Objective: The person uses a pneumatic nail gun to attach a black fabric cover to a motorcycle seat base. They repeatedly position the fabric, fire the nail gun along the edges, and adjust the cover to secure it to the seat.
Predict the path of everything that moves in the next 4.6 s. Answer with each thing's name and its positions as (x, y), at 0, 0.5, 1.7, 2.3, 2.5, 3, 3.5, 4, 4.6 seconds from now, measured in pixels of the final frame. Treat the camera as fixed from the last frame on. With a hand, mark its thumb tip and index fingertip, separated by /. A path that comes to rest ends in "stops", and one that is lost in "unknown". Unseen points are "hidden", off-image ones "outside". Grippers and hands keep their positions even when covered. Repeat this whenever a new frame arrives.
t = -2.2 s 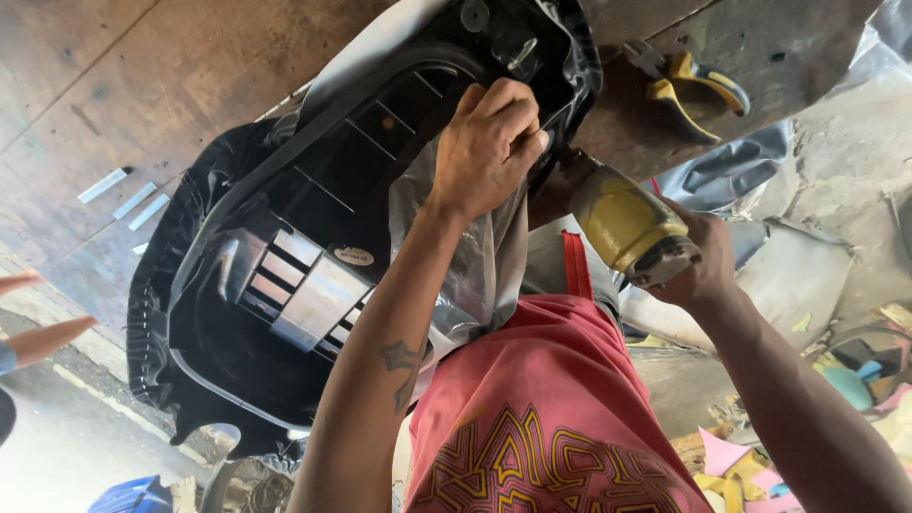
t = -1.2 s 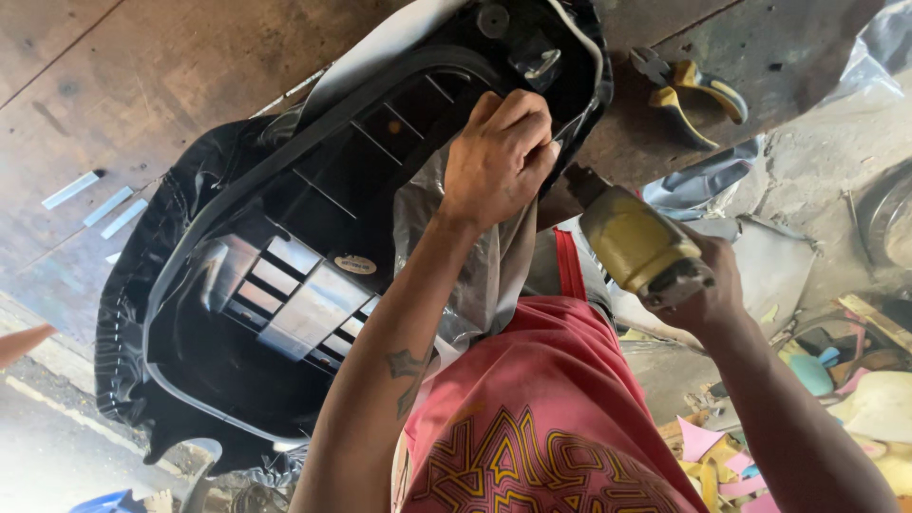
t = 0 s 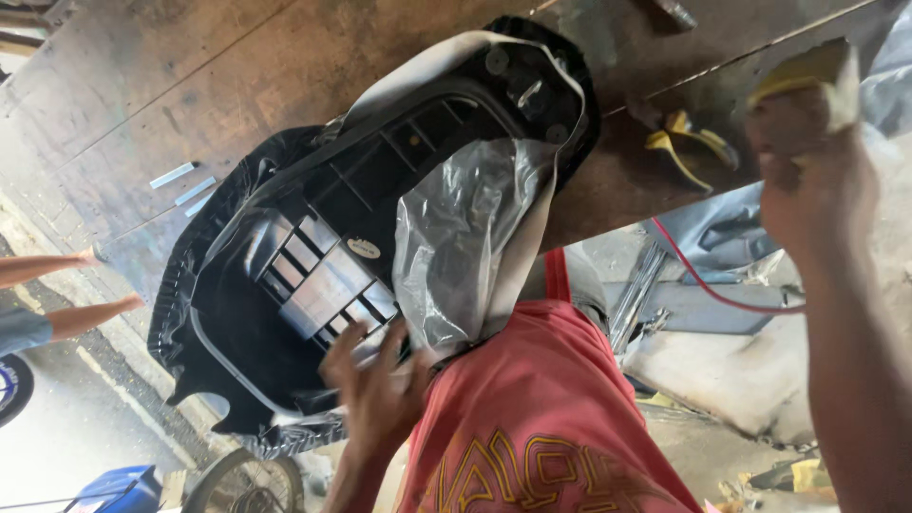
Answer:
motorcycle seat with black cover: (363, 242) (357, 258) (178, 256) (273, 299) (297, 292) (317, 338) (201, 409) (96, 452) (113, 441)
yellow pneumatic nail gun: (805, 93) (765, 101) outside stops
left hand: (415, 361)/(394, 340) (338, 449)/(342, 412) (27, 378)/outside (194, 415)/(149, 428) (301, 404)/(261, 418) (509, 405)/(460, 365) (352, 474)/(296, 423) (143, 485)/outside (237, 511)/(164, 474)
right hand: (777, 161)/(823, 105) (688, 132)/(744, 74) (540, 106)/(500, 61) (556, 141)/(516, 131) (572, 166)/(544, 177) (539, 256)/(512, 243) (395, 371)/(349, 302) (321, 411)/(237, 314) (295, 384)/(272, 302)

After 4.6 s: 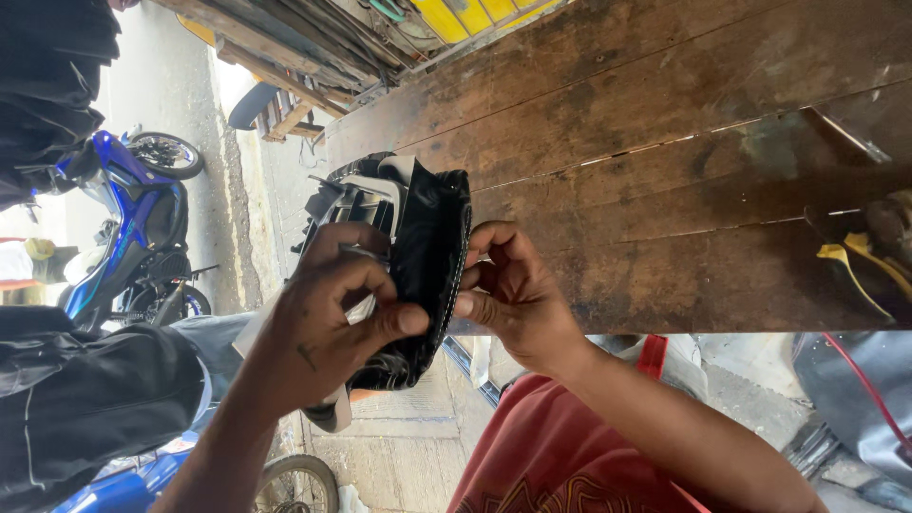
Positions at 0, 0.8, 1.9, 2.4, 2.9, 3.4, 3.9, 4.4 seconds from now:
motorcycle seat with black cover: (385, 271) (387, 274) (470, 314) (450, 294) stops
yellow pneumatic nail gun: (895, 225) (895, 225) (895, 225) outside outside (677, 369) (671, 364) (683, 383)
left hand: (425, 322)/(390, 303) (433, 315)/(423, 298) (644, 341)/(615, 352) (649, 350)/(629, 357) stops
right hand: (461, 300)/(472, 248) (467, 299)/(475, 253) (699, 352)/(694, 316) outside outside (766, 454)/(754, 389) (778, 460)/(750, 391) (770, 482)/(759, 413)

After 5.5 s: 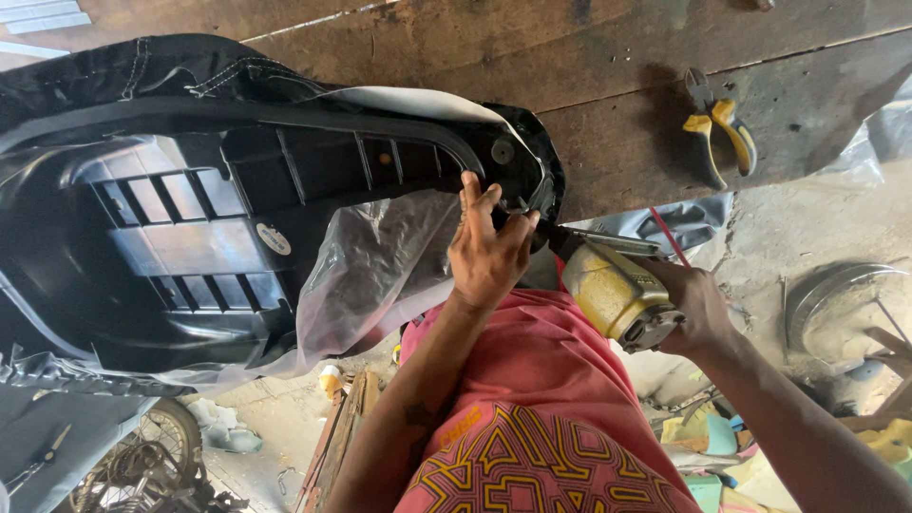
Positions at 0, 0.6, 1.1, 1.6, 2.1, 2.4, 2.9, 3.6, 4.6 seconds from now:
motorcycle seat with black cover: (256, 217) (267, 230) (276, 230) (282, 233) (286, 233) (288, 248) (273, 250) (213, 231) (299, 17)
yellow pneumatic nail gun: (616, 292) (617, 291) (611, 296) (613, 302) (599, 302) (592, 298) (785, 77) (743, 44) (743, 44)
left hand: (535, 211)/(517, 223) (538, 207)/(519, 218) (538, 204)/(520, 214) (544, 197)/(528, 208) (548, 199)/(532, 208) (544, 197)/(529, 207) (533, 204)/(520, 208) (152, 393)/(160, 347) outside
right hand: (631, 318)/(626, 261) (624, 317)/(627, 266) (616, 326)/(620, 258) (604, 334)/(621, 264) (601, 335)/(612, 265) (590, 343)/(611, 272) (764, 136)/(823, 93) (464, 42)/(488, 62) (595, 239)/(548, 221)

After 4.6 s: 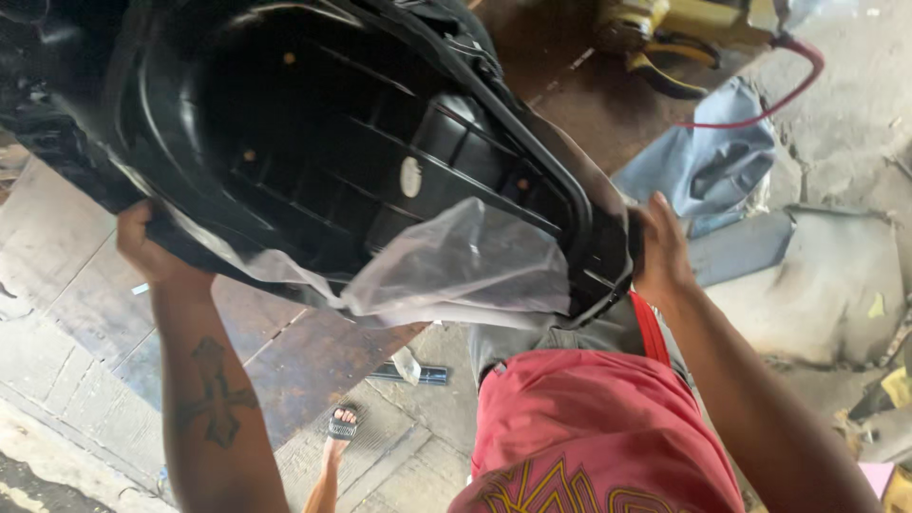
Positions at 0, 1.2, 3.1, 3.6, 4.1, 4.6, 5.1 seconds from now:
motorcycle seat with black cover: (335, 157) (340, 166) (351, 163) (372, 169) (371, 171) (374, 177) (367, 183)
yellow pneumatic nail gun: (670, 21) (670, 21) (687, 26) (720, 94) (746, 147) (696, 215) (647, 211)
left hand: (141, 208)/(166, 171) (512, 278)/(455, 245) (579, 209)/(566, 211) (578, 213)/(569, 217) (579, 216)/(574, 221) (574, 218)/(564, 222) (572, 206)/(565, 215)
right hand: (657, 200)/(604, 207) (794, 212)/(530, 213) (665, 44)/(685, 9) unknown

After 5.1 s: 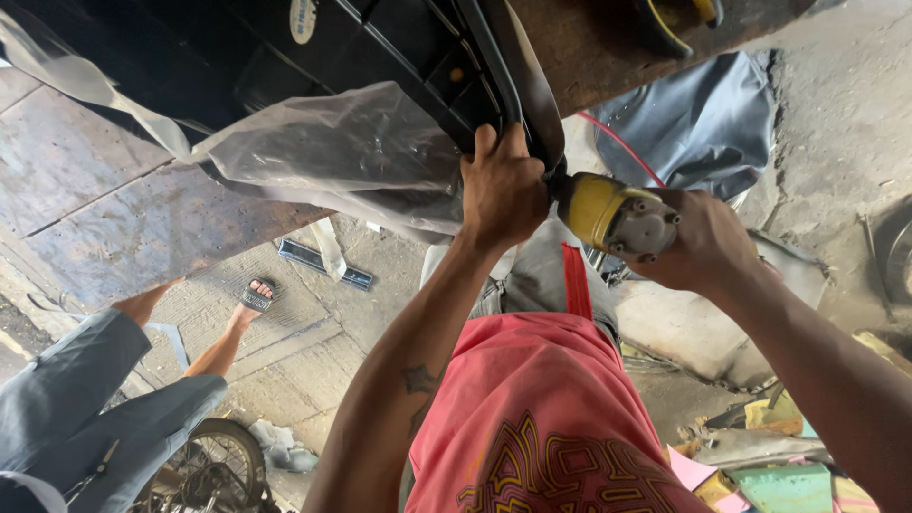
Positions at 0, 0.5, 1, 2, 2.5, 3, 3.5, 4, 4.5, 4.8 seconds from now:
motorcycle seat with black cover: (316, 83) (329, 79) (338, 78) (357, 108) (376, 128) (382, 155) (354, 135) (349, 147) (366, 155) (370, 165)
yellow pneumatic nail gun: (616, 217) (627, 256) (620, 245) (672, 268) (684, 215) (701, 144) (724, 45) stops
yellow and black pliers: (673, 17) (673, 17) (673, 17) (673, 17) (673, 17) (673, 17) (650, 14) (629, 171) (527, 323) (534, 308)
left hand: (541, 186)/(531, 193) (538, 190)/(530, 195) (543, 188)/(529, 195) (536, 185)/(525, 190) (533, 189)/(522, 176) (475, 263)/(468, 232) (469, 266)/(500, 252) (478, 265)/(496, 249) (496, 276)/(499, 250) (494, 274)/(495, 249)
right hand: (626, 258)/(640, 207) (629, 289)/(633, 255) (626, 285)/(637, 250) (657, 290)/(676, 275) (731, 73)/(773, 4) (720, 45)/outside (630, 92)/outside (625, 200)/(641, 201) (573, 354)/(523, 338) (582, 309)/(542, 319)

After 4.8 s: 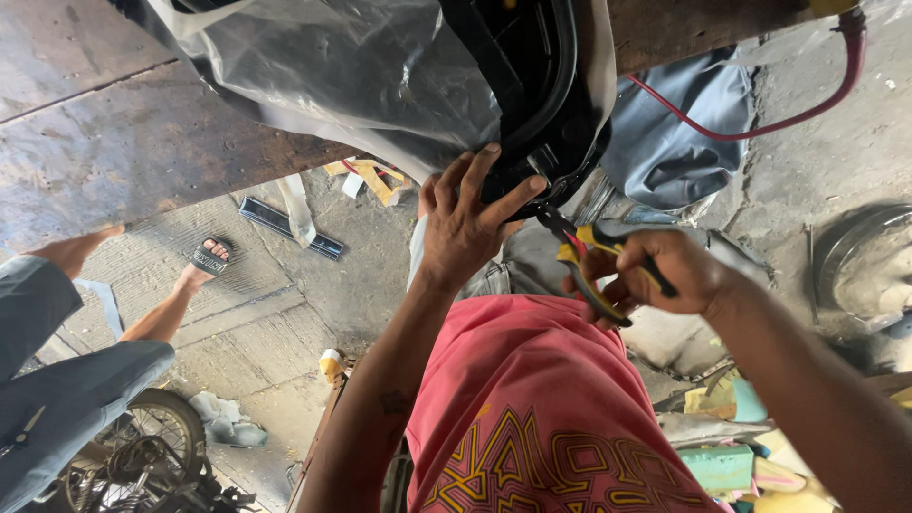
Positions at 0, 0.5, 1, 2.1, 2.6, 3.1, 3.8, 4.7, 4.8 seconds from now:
motorcycle seat with black cover: (413, 68) (414, 68) (395, 57) outside outside outside (389, 46) (399, 39) (398, 33)
yellow and black pliers: (581, 248) (584, 250) (633, 256) outside outside stops
thin metal pick tool: hidden hidden hidden hidden hidden hidden (595, 179) (596, 166) (586, 154)
left hand: (524, 217)/(542, 183) (501, 210)/(544, 180) (526, 229)/(530, 170) (527, 190)/(518, 172) (523, 176)/(503, 171) (500, 193)/(488, 148) (500, 187)/(514, 121) (502, 175)/(522, 116) (506, 178)/(523, 115)
right hand: (623, 256)/(574, 266) (611, 284)/(593, 248) (654, 295)/(646, 278) (651, 39)/outside unknown

